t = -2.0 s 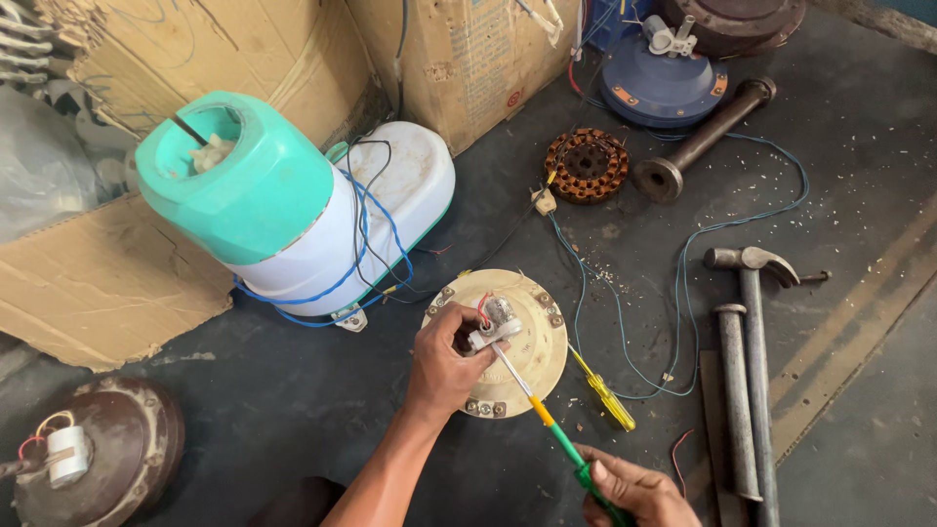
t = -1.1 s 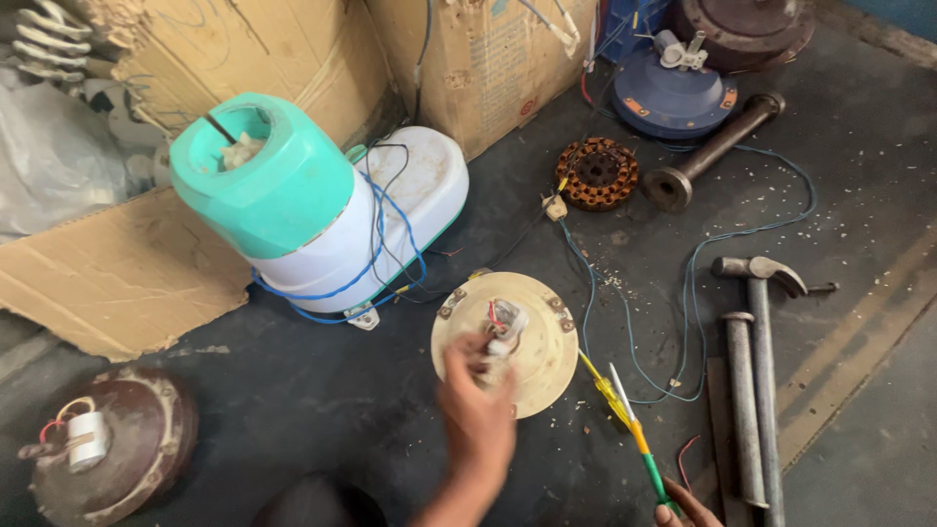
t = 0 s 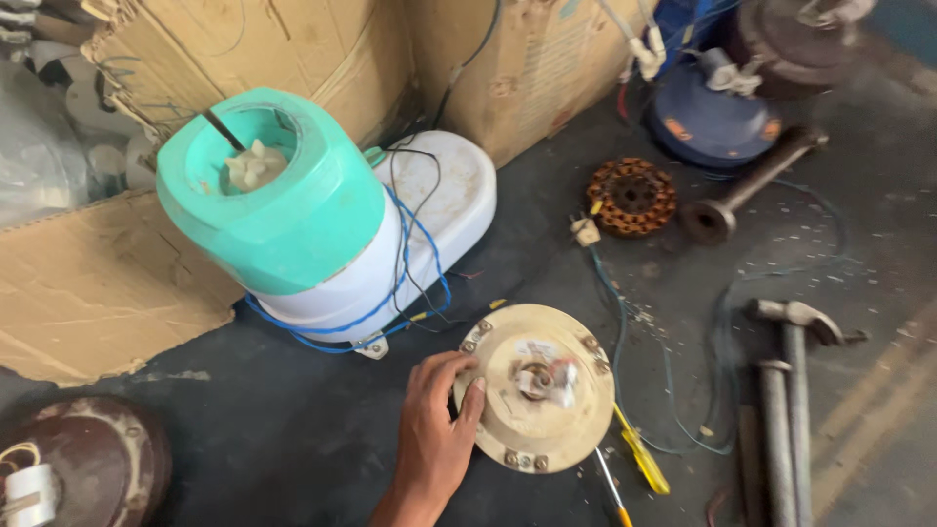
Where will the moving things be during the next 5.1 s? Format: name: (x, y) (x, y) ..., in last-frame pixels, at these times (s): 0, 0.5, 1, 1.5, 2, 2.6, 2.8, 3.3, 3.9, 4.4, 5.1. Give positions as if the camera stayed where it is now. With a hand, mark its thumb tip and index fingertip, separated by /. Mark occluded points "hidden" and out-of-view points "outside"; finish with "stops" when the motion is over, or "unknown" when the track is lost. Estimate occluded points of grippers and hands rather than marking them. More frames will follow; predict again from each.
small yellow tester screwdriver: (635, 445) (635, 445) (635, 445) (652, 392) (631, 417) (607, 415) (605, 417) (582, 399) (591, 357) (622, 411) (597, 350)
cream ceiling fan motor: (534, 386) (537, 351) (543, 372) (539, 397) (537, 435) (533, 433) (531, 435) (532, 432) (535, 435) (535, 443) (545, 437)
left hand: (484, 382)/(473, 360) (507, 373)/(495, 328) (528, 398)/(513, 348) (526, 414)/(529, 362) (520, 438)/(505, 388) (531, 450)/(510, 415) (545, 461)/(501, 410) (550, 464)/(513, 397) (543, 465)/(515, 399) (548, 476)/(518, 410) (552, 469)/(526, 403)

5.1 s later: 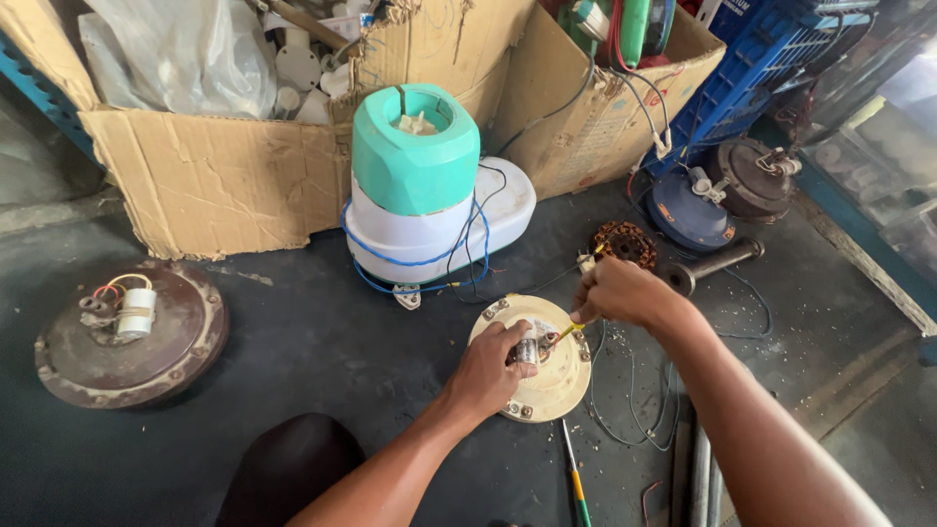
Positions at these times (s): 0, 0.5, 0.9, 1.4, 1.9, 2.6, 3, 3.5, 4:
small yellow tester screwdriver: (574, 326) (594, 368) (563, 333) (557, 342) (565, 345) (576, 350) (567, 350) (565, 386) (560, 351)
right hand: (576, 320)/(579, 310) (573, 354)/(589, 352) (561, 328)/(572, 324) (560, 327)/(570, 323) (544, 362)/(547, 346) (580, 335)/(579, 330) (575, 331)/(575, 326) (561, 394)/(560, 388) (571, 325)/(570, 312)

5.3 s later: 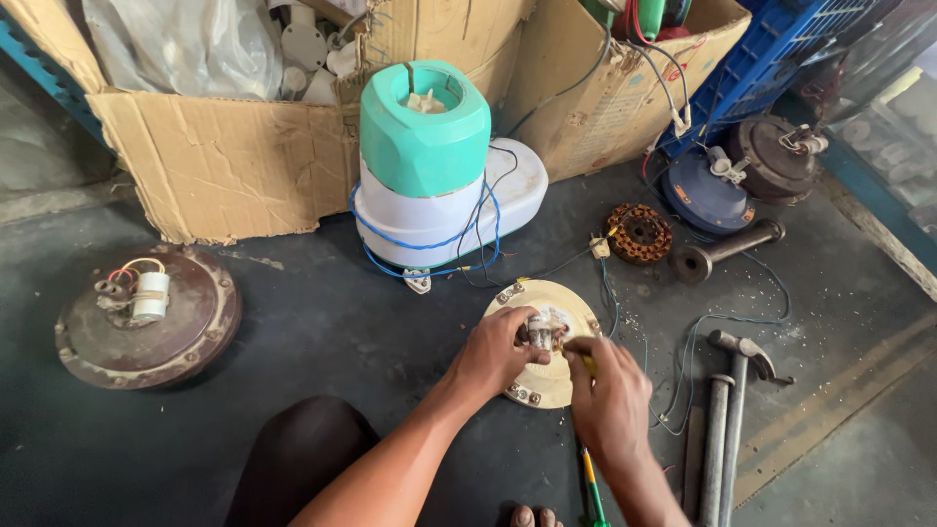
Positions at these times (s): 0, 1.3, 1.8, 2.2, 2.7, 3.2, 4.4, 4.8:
small yellow tester screwdriver: (583, 359) hidden hidden hidden (580, 371) (579, 332) (563, 346) (564, 361)
right hand: (571, 350)/(576, 344) (586, 312)/(575, 306) (600, 297)/(587, 287) (578, 298)/(571, 291) (569, 352)/(574, 339) (589, 323)/(587, 295) (575, 336)/(565, 328) (572, 375)/(570, 368)

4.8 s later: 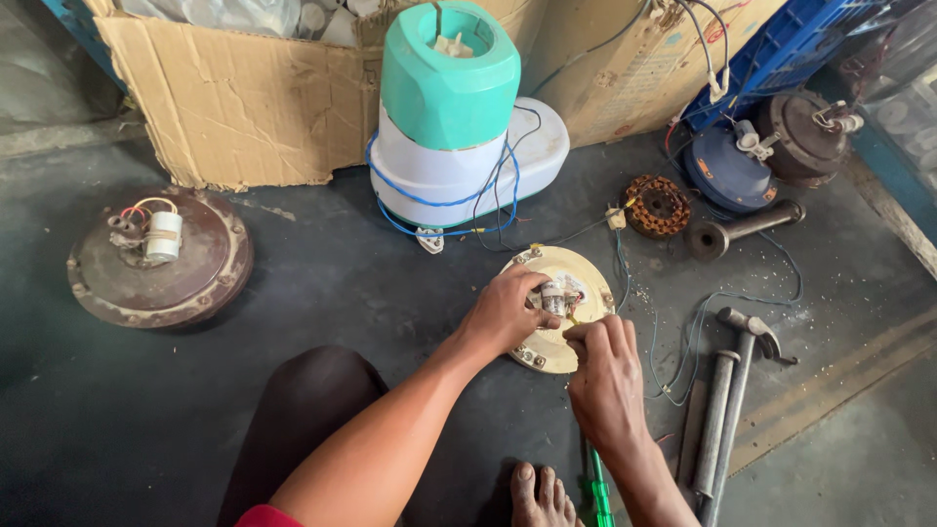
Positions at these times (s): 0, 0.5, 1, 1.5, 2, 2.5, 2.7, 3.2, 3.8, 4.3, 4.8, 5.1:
small yellow tester screwdriver: (575, 324) (578, 298) (590, 313) (603, 328) (584, 353) (586, 414) (579, 411) (581, 406) (583, 400) (603, 383) (568, 412) (585, 432)
right hand: (582, 337)/(580, 330) (584, 280)/(585, 268) (582, 313)/(590, 307) (611, 345)/(636, 340) (573, 305)/(569, 314) (578, 315)/(571, 329) (578, 314)/(569, 329) (574, 309)/(572, 319) (581, 321)/(574, 329) (582, 311)/(577, 313) (584, 338)/(584, 352) (581, 353)/(569, 366)

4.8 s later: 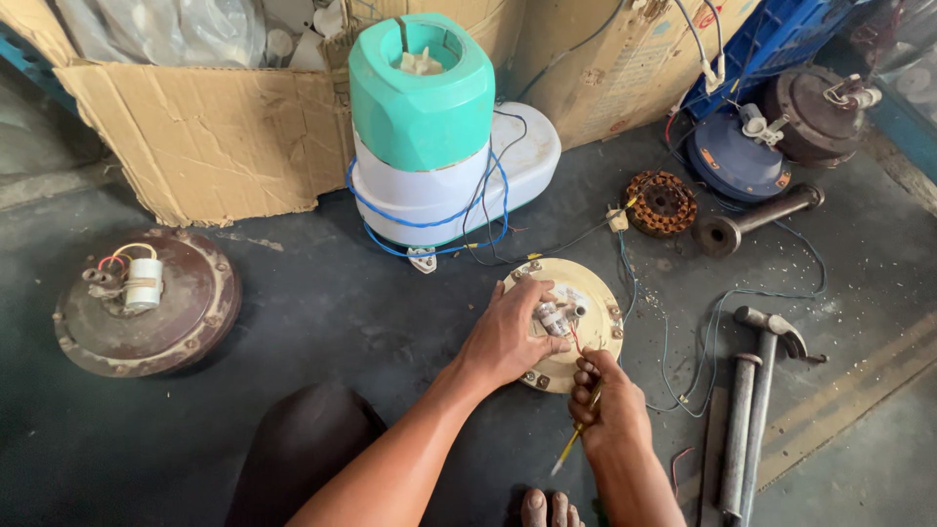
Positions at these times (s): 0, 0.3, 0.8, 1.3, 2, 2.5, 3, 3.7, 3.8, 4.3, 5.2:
small yellow tester screwdriver: (578, 429) (597, 452) (603, 418) (642, 401) (613, 475) (603, 445) (679, 458) (630, 477) (623, 476) (590, 472) (600, 465)
left hand: (567, 347)/(549, 286) (565, 331)/(544, 293) (558, 314)/(546, 302) (551, 299)/(547, 293) (550, 300)/(547, 289) (550, 301)/(546, 290) (553, 305)/(550, 291) (579, 366)/(586, 360) (579, 363)/(584, 358) (572, 376)/(570, 366) (571, 368)/(570, 363)
right hand: (590, 349)/(592, 364) (587, 367)/(576, 380) (576, 385)/(581, 380) (610, 377)/(619, 366) (626, 381)/(589, 401) (601, 358)/(577, 367) (590, 384)/(594, 371) (602, 386)/(603, 381) (606, 384)/(608, 380) (596, 379)/(591, 401) (601, 380)/(590, 381)

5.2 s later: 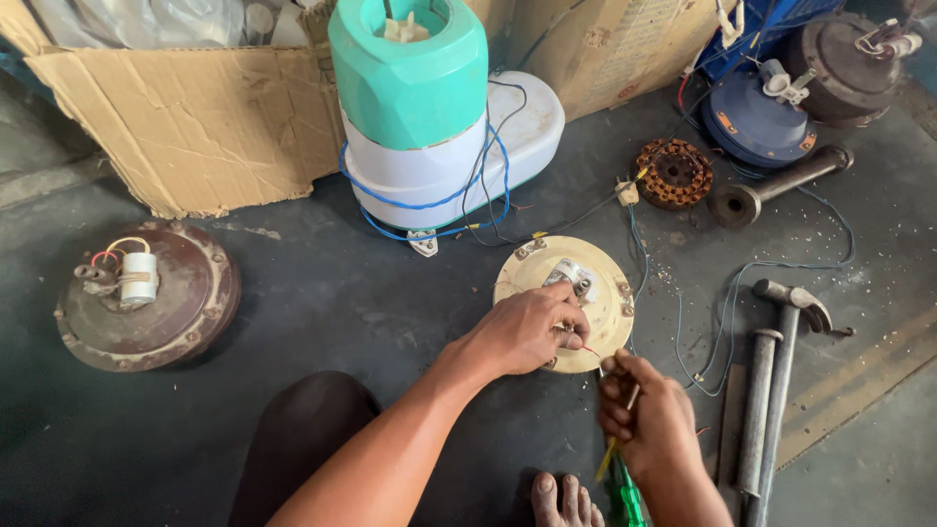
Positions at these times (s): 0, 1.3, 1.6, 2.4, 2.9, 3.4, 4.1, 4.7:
small yellow tester screwdriver: (613, 442) (606, 427) (631, 387) (634, 369) (650, 363) (618, 358) (615, 350) (610, 348)
left hand: (581, 345)/(580, 339) (575, 342)/(579, 332) (577, 344)/(580, 334) (575, 339)/(577, 326) (570, 323)/(566, 311) (562, 322)/(557, 311) stops
right hand: (614, 356)/(603, 357) (603, 349)/(593, 359) (602, 364)/(612, 351) (606, 364)/(607, 338) (677, 378)/(680, 374) (637, 367)/(629, 355) (636, 349)/(616, 352) (627, 356)/(630, 342)

